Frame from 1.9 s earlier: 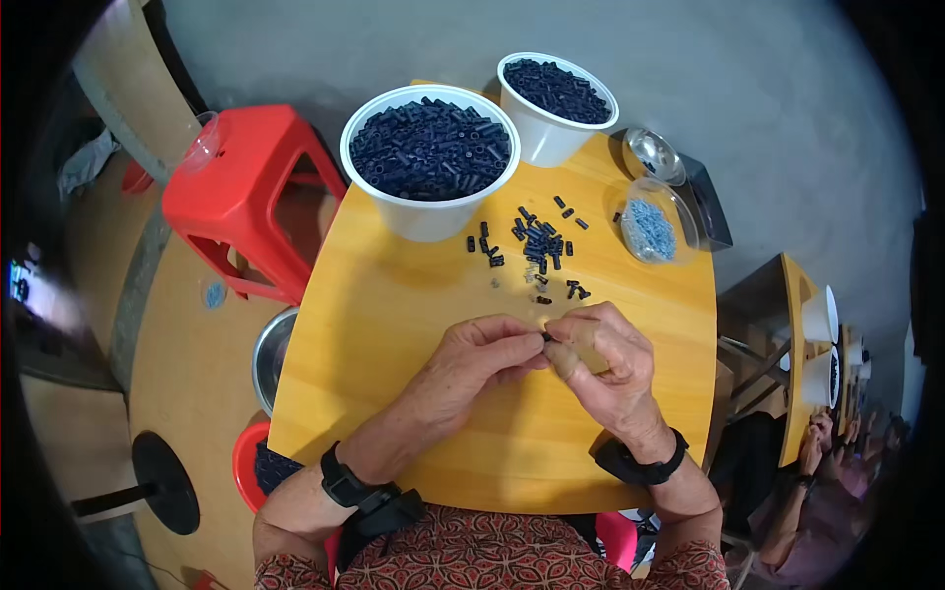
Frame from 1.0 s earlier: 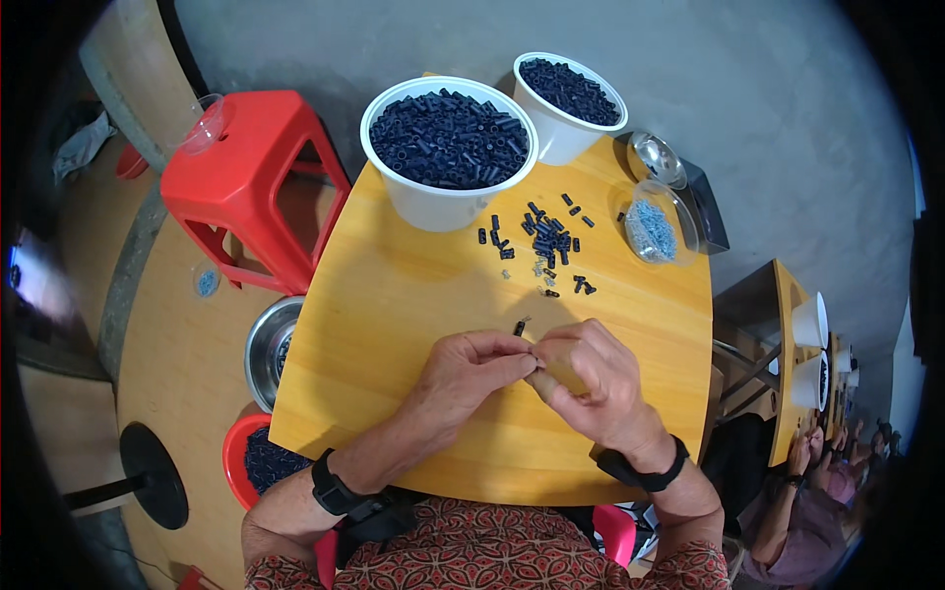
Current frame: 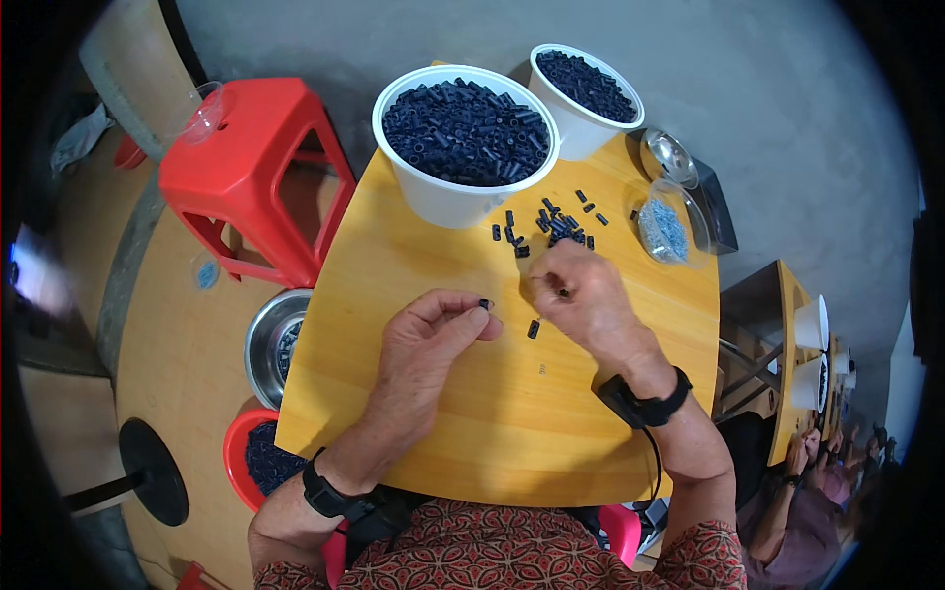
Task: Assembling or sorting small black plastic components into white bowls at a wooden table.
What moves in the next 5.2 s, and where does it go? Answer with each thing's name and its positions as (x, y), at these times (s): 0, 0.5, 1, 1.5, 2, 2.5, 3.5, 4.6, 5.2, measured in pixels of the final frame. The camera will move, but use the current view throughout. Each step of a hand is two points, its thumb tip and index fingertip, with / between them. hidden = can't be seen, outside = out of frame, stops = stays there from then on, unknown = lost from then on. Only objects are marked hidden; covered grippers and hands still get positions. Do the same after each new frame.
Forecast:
small black plastic tube: (484, 304) (497, 315) (488, 319) (489, 327) (489, 330) (499, 327) (516, 342) (538, 362) (535, 358)
left hand: (482, 314)/(484, 304) (491, 324)/(497, 316) (488, 332)/(492, 325) (487, 337)/(487, 331) (486, 340)/(486, 330) (497, 344)/(497, 328) (513, 354)/(516, 337) (534, 372)/(532, 355) (530, 369)/(532, 354)
right hand: (541, 284)/(544, 282) (599, 353)/(602, 345) (588, 361)/(583, 344) (733, 239)/(733, 243) (722, 189)/(715, 186) (599, 318)/(599, 315) (552, 375)/(552, 365) (551, 358)/(552, 351) (550, 370)/(556, 345)

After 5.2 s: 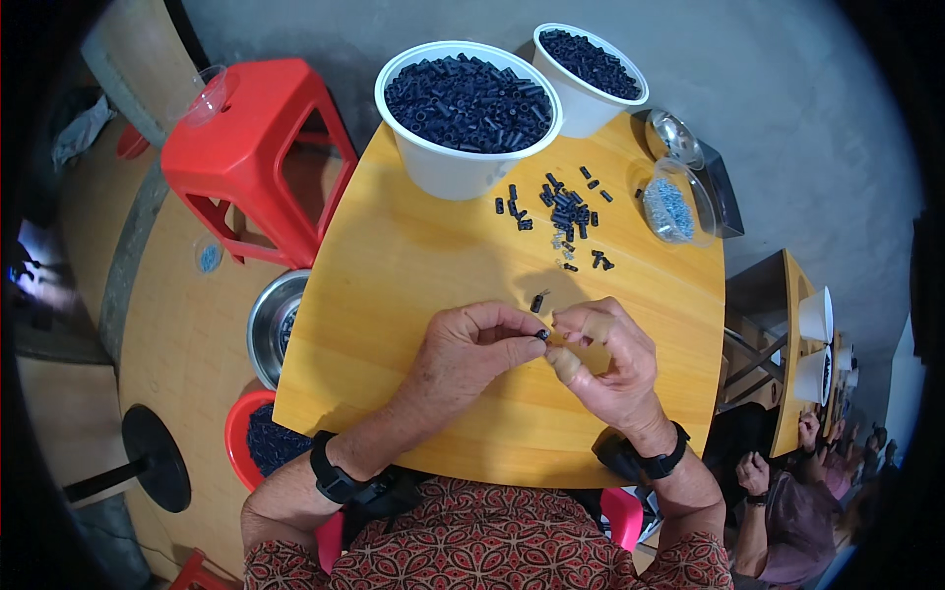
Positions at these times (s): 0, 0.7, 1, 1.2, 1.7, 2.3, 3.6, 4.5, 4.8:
small black plastic pin: hidden hidden hidden hidden hidden hidden (571, 300) (551, 334) (558, 339)
right hand: (557, 348)/(564, 322) (548, 366)/(554, 343) (543, 376)/(551, 351) (545, 368)/(554, 350) (603, 307)/(611, 296) (612, 256)/(614, 250) (578, 307)/(574, 294) (562, 338)/(561, 324) (556, 353)/(553, 338)

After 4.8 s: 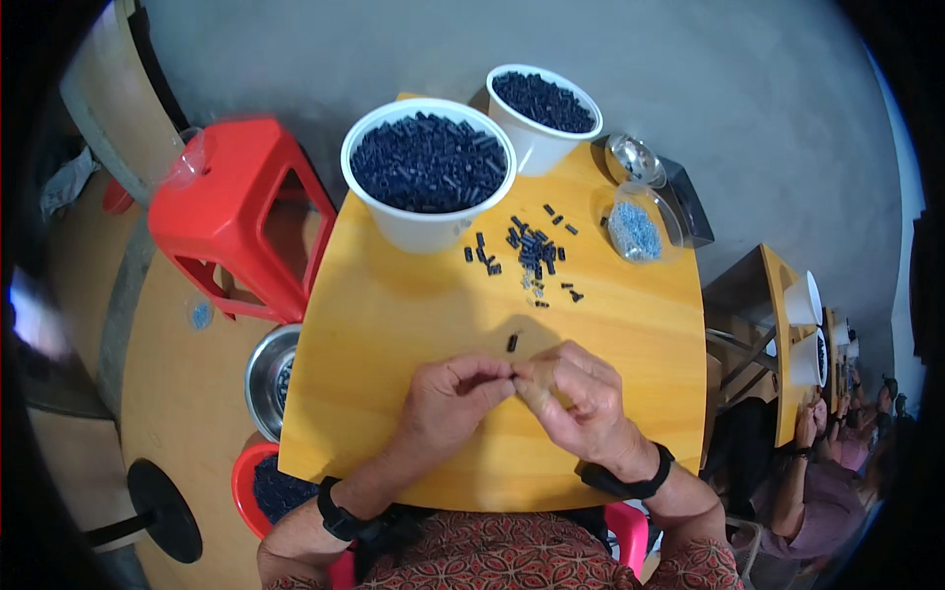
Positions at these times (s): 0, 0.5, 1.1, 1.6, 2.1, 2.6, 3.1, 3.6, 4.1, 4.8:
small black plastic tube: (512, 379) (548, 384) (554, 394) (551, 393) (549, 396) (557, 402) (559, 405) (550, 401) (542, 396) hidden
small black plastic pin: (531, 370) (541, 377) (557, 386) (556, 386) (553, 389) (560, 396) (563, 399) hidden hidden hidden
left hand: (508, 382)/(510, 371) (542, 390)/(549, 384) (549, 405)/(557, 402) (544, 401)/(554, 397) (542, 402)/(554, 397) (550, 411)/(563, 408) (552, 409)/(563, 411) (551, 409)/(560, 410) (532, 411)/(537, 407) (239, 362)/(235, 344)
right hand: (531, 384)/(525, 370) (552, 406)/(560, 377) (569, 402)/(568, 383) (567, 413)/(580, 379) (556, 415)/(575, 402) (558, 416)/(588, 413) (560, 423)/(587, 410) (557, 413)/(585, 408) (552, 422)/(577, 408) (616, 394)/(628, 390)

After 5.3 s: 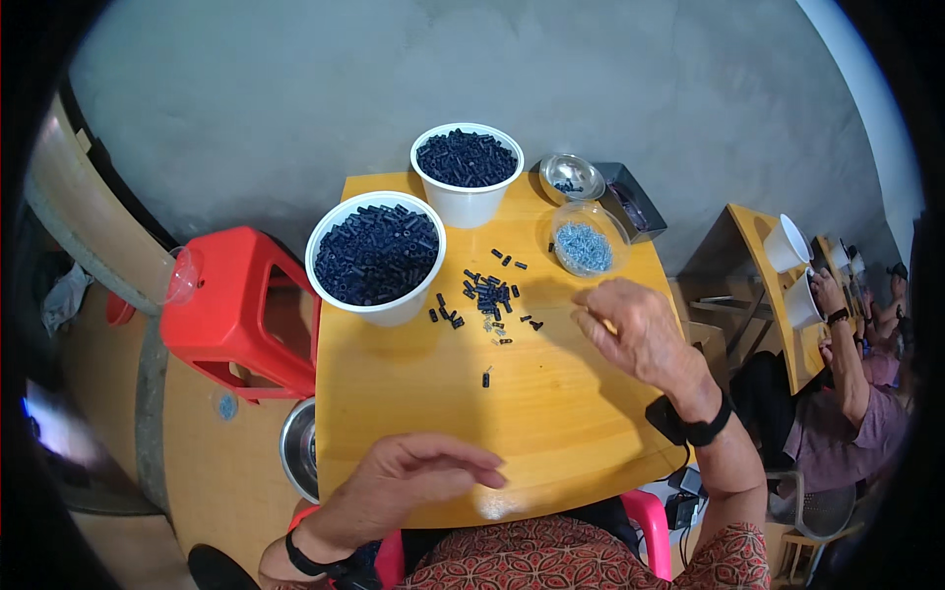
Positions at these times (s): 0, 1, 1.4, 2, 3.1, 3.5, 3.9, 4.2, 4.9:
small black plastic tube: hidden hidden hidden hidden (487, 348) (491, 354) (492, 358) (492, 362) (465, 333)
left hand: (467, 478)/(483, 461) (452, 335)/(459, 328) (442, 337)/(449, 329) (467, 338)/(469, 324) (492, 355)/(491, 344) (486, 357)/(490, 349) (484, 364)/(490, 360) (480, 358)/(492, 354) (465, 344)/(465, 336)
right hand: (589, 318)/(595, 312) (501, 301)/(499, 297) (492, 303)/(486, 300) (476, 327)/(476, 323) (506, 356)/(505, 347) (505, 367)/(501, 350) (509, 374)/(501, 362) (504, 373)/(501, 350) (533, 336)/(531, 325)

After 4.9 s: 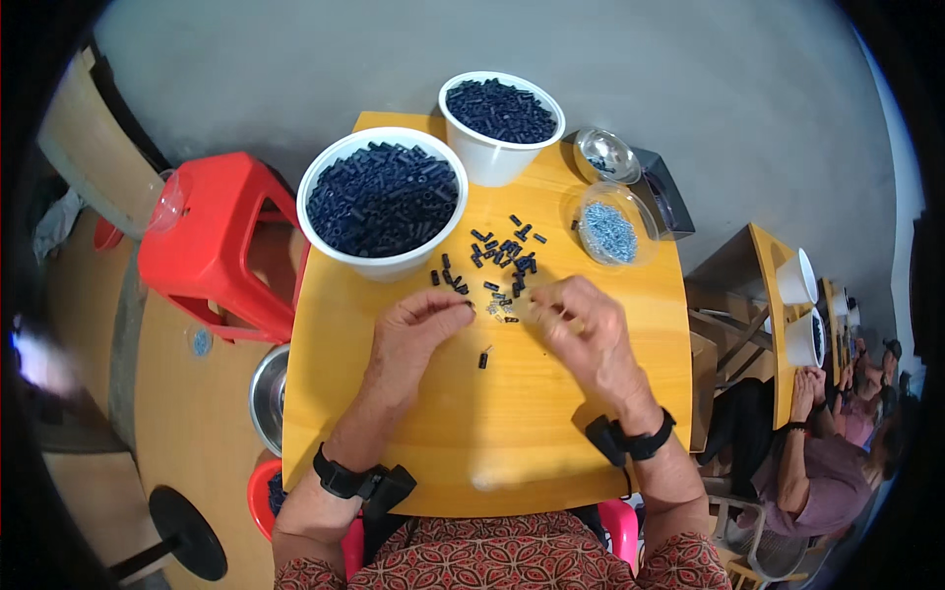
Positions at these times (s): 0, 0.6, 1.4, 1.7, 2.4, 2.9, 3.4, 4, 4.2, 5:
small black plastic tube: (468, 304) (463, 302) (483, 315) (484, 317) (488, 322) (502, 327) (492, 321) (470, 307) (462, 303) (501, 329)
left hand: (466, 317)/(468, 307) (461, 309)/(460, 305) (483, 325)/(482, 317) (477, 323)/(476, 312) (482, 335)/(484, 324) (500, 337)/(500, 324) (488, 328)/(492, 320) (492, 337)/(496, 328) (457, 309)/(459, 300) (496, 339)/(498, 323)
right hand: (545, 320)/(544, 308) (516, 337)/(513, 329) (508, 319)/(504, 309) (501, 322)/(494, 300) (510, 334)/(507, 320) (514, 328)/(509, 321) (504, 346)/(503, 326) (516, 346)/(516, 326) (567, 297)/(572, 285) (527, 323)/(526, 315)

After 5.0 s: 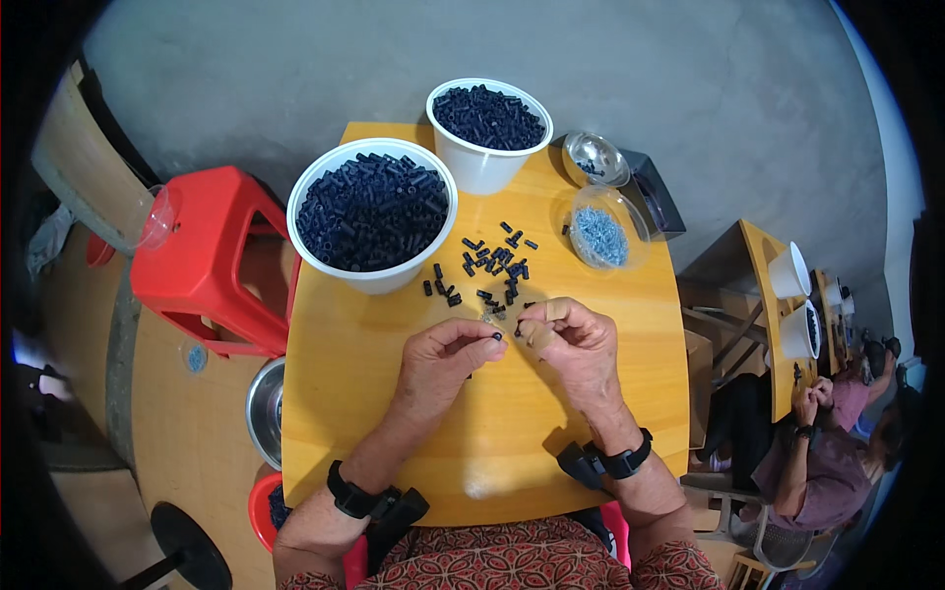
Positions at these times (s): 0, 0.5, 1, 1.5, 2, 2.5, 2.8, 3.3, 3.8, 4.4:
small black plastic tube: (498, 336) (501, 340) (505, 346) (502, 340) (504, 345) (510, 349) (510, 350) (509, 352) hidden hidden
small black plastic pin: (518, 329) (505, 332) (508, 343) (507, 341) (506, 339) (513, 344) (513, 347) (510, 349) hidden hidden
left hand: (493, 346)/(495, 331) (498, 349)/(499, 336) (495, 353)/(501, 342) (494, 345)/(500, 340) (504, 354)/(506, 343) (506, 359)/(509, 347) (506, 357)/(513, 352) (504, 358)/(515, 355) (503, 363)/(507, 359) (255, 392)/(250, 375)
right hand: (524, 330)/(523, 322) (518, 332)/(515, 322) (514, 357)/(519, 341) (508, 359)/(512, 330) (526, 354)/(517, 327) (527, 360)/(529, 341) (524, 368)/(523, 339) (519, 369)/(520, 341) (512, 370)/(518, 357) (657, 267)/(677, 224)

